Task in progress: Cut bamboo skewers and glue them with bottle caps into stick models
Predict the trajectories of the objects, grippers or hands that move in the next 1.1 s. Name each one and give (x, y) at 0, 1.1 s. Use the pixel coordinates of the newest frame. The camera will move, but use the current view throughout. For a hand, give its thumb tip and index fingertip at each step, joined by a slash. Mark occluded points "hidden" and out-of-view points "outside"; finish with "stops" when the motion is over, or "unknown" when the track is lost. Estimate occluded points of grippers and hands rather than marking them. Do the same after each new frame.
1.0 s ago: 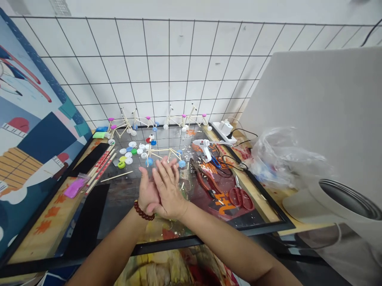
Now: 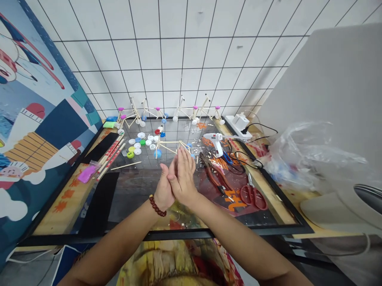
left hand: (161, 161)/(181, 151) (175, 161)/(178, 159)
right hand: (170, 175)/(182, 148) (197, 157)/(185, 150)

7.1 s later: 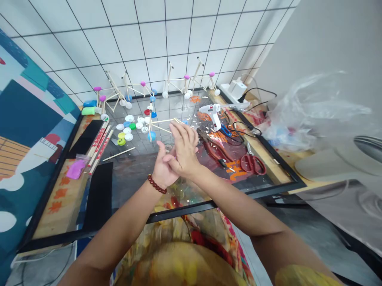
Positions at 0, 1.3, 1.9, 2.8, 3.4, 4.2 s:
pink clay ball: hidden hidden (169, 153) (169, 138) (174, 141) (167, 154)
left hand: (159, 137)/(181, 127) (153, 136)/(176, 129) (148, 133)/(173, 134) (169, 134)/(170, 136) (163, 130)/(173, 137) (153, 131)/(169, 138)
right hand: (159, 154)/(166, 123) (165, 153)/(170, 124) (167, 161)/(164, 150) (167, 150)/(172, 133) (170, 145)/(171, 137) (174, 157)/(163, 155)

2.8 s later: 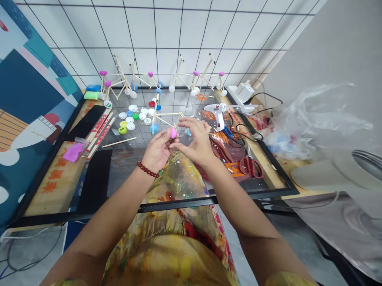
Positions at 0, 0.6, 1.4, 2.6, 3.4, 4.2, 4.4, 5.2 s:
pink clay ball: (173, 133) (178, 135) (169, 148) hidden hidden (170, 144) (174, 136) (176, 136)
left hand: (173, 128)/(174, 130) (168, 124)/(177, 132) (158, 124)/(173, 132) (160, 130)/(180, 127) (160, 132)/(180, 129) (154, 124)/(173, 127) (168, 127)/(175, 133) (169, 127)/(172, 133)
right hand: (170, 143)/(176, 128) (173, 139)/(175, 132) (175, 152)/(165, 149) (172, 139)/(168, 128) (170, 140)/(167, 129) (171, 150)/(170, 145) (171, 141)/(179, 137) (172, 141)/(176, 135)

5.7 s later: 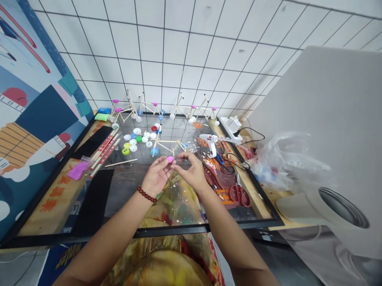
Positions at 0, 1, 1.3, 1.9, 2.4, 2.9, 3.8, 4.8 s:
pink clay ball: (170, 159) (175, 160) (176, 158) (181, 136) stops
left hand: (170, 160)/(166, 159) (173, 160)/(172, 162) (170, 158)/(171, 160) (155, 145)/(150, 135) (160, 149)/(155, 136) (163, 147)/(158, 134) (167, 143)/(166, 142) (166, 142)/(165, 142)
right hand: (172, 165)/(178, 158) (177, 165)/(174, 157) (178, 162)/(177, 156) (183, 138)/(181, 135) stops

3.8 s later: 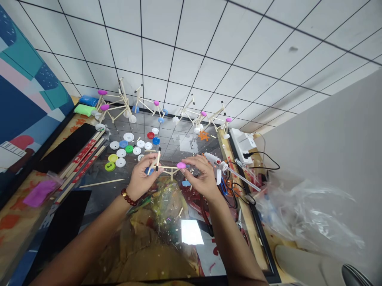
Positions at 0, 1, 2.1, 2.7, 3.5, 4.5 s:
pink clay ball: (181, 165) (182, 165) (177, 213) (177, 215) (181, 221) (187, 209)
left hand: (162, 168)/(161, 166) (162, 167)/(160, 166) (183, 219)/(180, 209) (183, 221)/(181, 215) (189, 228)/(182, 219) (174, 205)/(178, 205)
right hand: (183, 169)/(182, 164) (184, 166)/(182, 164) (184, 217)/(183, 211) (181, 225)/(180, 211) (186, 223)/(180, 219) (185, 216)/(188, 207)

